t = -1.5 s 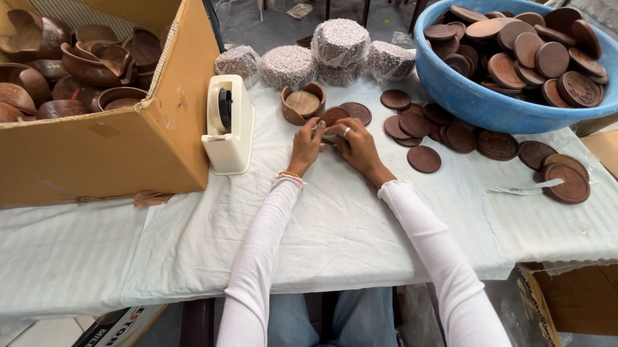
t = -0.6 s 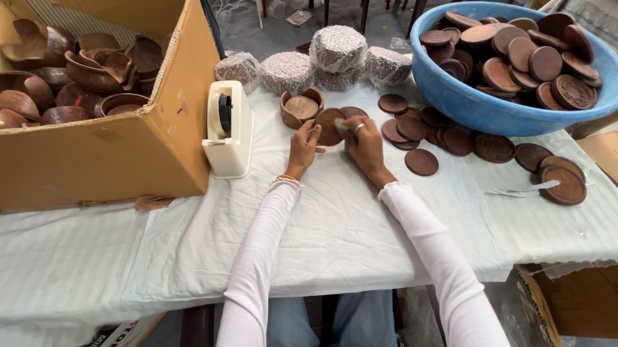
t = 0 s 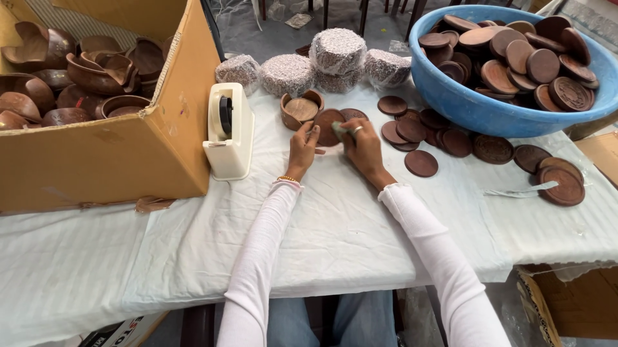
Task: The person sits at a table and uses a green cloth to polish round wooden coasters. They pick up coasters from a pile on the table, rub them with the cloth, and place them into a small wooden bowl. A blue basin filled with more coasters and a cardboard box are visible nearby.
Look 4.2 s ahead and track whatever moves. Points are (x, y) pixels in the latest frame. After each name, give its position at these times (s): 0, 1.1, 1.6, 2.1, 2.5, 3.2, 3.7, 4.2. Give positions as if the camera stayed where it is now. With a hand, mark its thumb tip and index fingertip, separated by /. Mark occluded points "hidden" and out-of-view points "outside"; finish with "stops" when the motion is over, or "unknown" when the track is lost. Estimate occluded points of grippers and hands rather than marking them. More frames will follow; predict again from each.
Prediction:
green cloth: (339, 129) (350, 130) (347, 130) (341, 128) (351, 122) (334, 127) (341, 128) (330, 131)
round wooden coaster: (328, 128) (333, 131) (333, 131) (335, 136) (338, 133) (333, 138) (333, 134) (331, 142)
left hand: (317, 125)/(320, 121) (324, 128)/(324, 123) (327, 129)/(327, 122) (334, 136)/(331, 124) (337, 139)/(337, 119) (337, 143)/(333, 120) (334, 140)/(335, 121) (329, 144)/(330, 131)
right hand: (341, 134)/(343, 124) (348, 128)/(351, 122) (348, 127)/(350, 118) (344, 132)/(345, 121) (352, 127)/(353, 114) (343, 133)/(340, 123) (347, 129)/(347, 119) (334, 141)/(329, 125)

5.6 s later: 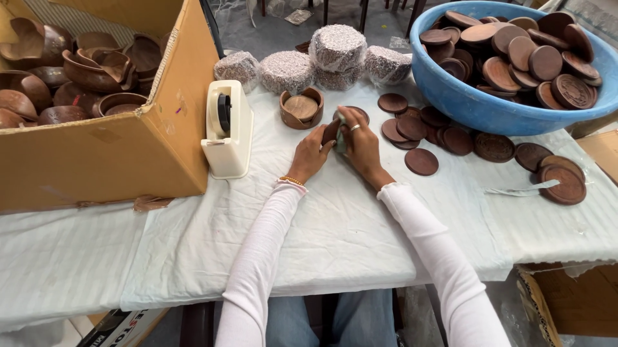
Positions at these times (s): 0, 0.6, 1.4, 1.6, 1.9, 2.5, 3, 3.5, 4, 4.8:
right hand: (343, 125)/(341, 105) (347, 130)/(341, 107) (338, 131)/(330, 114) (330, 139)/(320, 119) (336, 126)/(333, 110) (334, 129)/(329, 111) (341, 132)/(338, 111) (343, 125)/(343, 117) (337, 128)/(334, 113) (347, 123)/(348, 117)

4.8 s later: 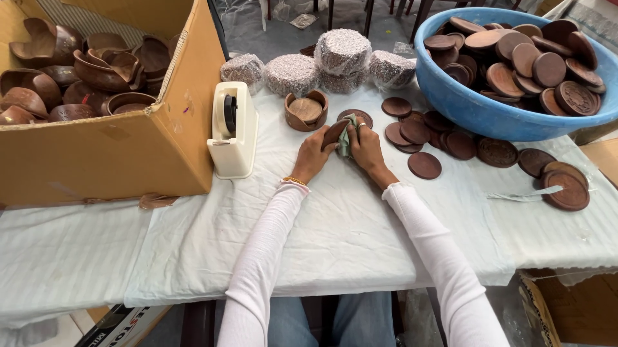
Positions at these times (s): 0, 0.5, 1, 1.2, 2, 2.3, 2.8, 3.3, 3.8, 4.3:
green cloth: (346, 138) (342, 133) (330, 138) (339, 132) (345, 137) (333, 136) (343, 133) (351, 137) (344, 135) (339, 135)
round wooden coaster: (335, 132) (332, 136) (329, 148) (330, 138) (335, 134) (329, 146) (332, 135) (337, 134) (332, 135) (331, 139)
right hand: (350, 125)/(351, 119) (342, 128)/(340, 114) (329, 147)/(320, 128) (340, 131)/(337, 115) (347, 125)/(346, 115) (337, 140)/(324, 124) (345, 128)/(344, 109) (352, 126)/(352, 121) (345, 125)/(344, 114) (341, 133)/(337, 113)

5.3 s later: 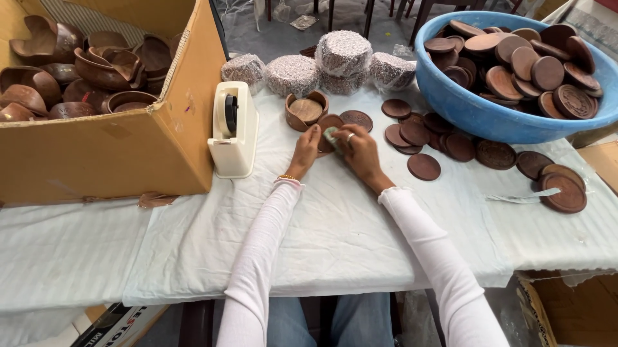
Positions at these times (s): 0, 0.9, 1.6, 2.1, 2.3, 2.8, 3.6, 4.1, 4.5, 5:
green cloth: (331, 136) (340, 130) (340, 130) (328, 144) (349, 127) (337, 129) (372, 137) (373, 132) (372, 133) (400, 119)
round wooden coaster: (327, 132) (332, 140) (330, 139) (338, 131) (337, 141) (340, 148) (316, 108) (333, 107) (328, 108) (348, 105)
left hand: (315, 125)/(323, 136) (324, 127)/(326, 140) (316, 125)/(324, 137) (318, 123)/(332, 130) (327, 128)/(330, 136) (330, 132)/(336, 131) (306, 105)/(289, 91) (313, 122)/(303, 104) (311, 123)/(301, 111) (378, 143)/(367, 106)
right hand: (337, 140)/(333, 133) (344, 136)/(340, 130) (344, 135)/(340, 127) (329, 145)/(324, 137) (353, 127)/(350, 116) (336, 136)/(336, 127) (373, 127)/(373, 120) (372, 127)/(371, 120) (372, 127)/(372, 120) (408, 109)/(412, 104)

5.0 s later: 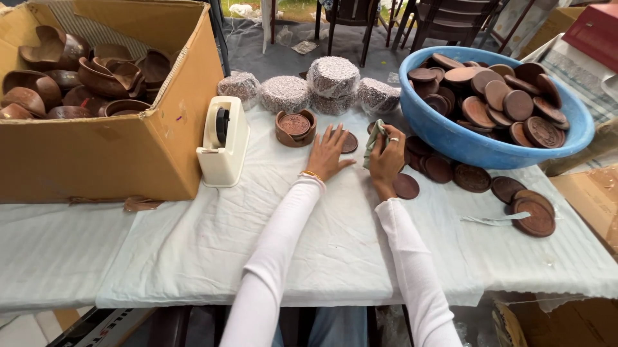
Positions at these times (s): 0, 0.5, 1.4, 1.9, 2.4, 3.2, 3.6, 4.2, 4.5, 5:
green cloth: (373, 141) (366, 143) (329, 141) (325, 144) (342, 134) (340, 135) (346, 135) (337, 140) (351, 142) (335, 139)
round wooden coaster: (345, 143) (330, 158) (325, 156) (327, 162) (333, 154) (335, 155) (336, 154) (335, 158) (340, 151) (332, 160)
left hand: (356, 163)/(347, 128) (344, 171)/(325, 150) (335, 168)/(329, 143) (330, 166)/(330, 160) (333, 164)/(332, 145) (335, 165)/(331, 143) (337, 164)/(334, 145) (335, 164)/(335, 147) (341, 164)/(337, 147) (332, 163)/(335, 151)
right hand: (380, 132)/(384, 128) (370, 134)/(373, 128) (334, 158)/(331, 131) (331, 158)/(320, 142) (342, 148)/(338, 127) (341, 153)/(339, 128) (345, 149)/(342, 126) (334, 155)/(330, 135) (351, 145)/(352, 129) (334, 155)/(330, 131)

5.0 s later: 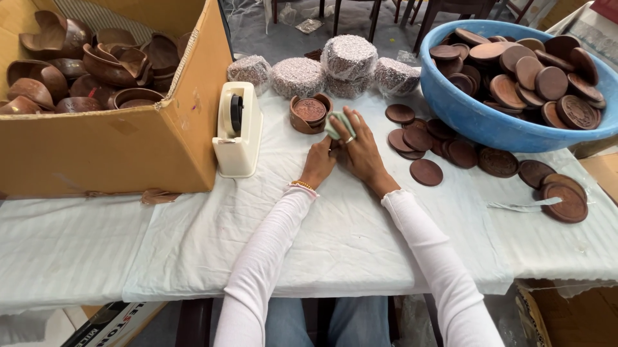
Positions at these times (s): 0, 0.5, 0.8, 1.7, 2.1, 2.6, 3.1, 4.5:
green cloth: (338, 124) (337, 127) (352, 123) (355, 124) (336, 128) (347, 117) (353, 127) (346, 128)
round wooden coaster: (335, 146) (335, 146) (342, 138) (344, 139) (335, 150) (340, 139) (344, 137) (340, 145)
right hand: (337, 141)/(332, 116) (340, 140)/(333, 117) (354, 130)/(352, 111) (358, 129)/(357, 116) (332, 147)/(323, 125) (351, 133)/(347, 109) (357, 129)/(358, 114) (343, 137)/(339, 123)

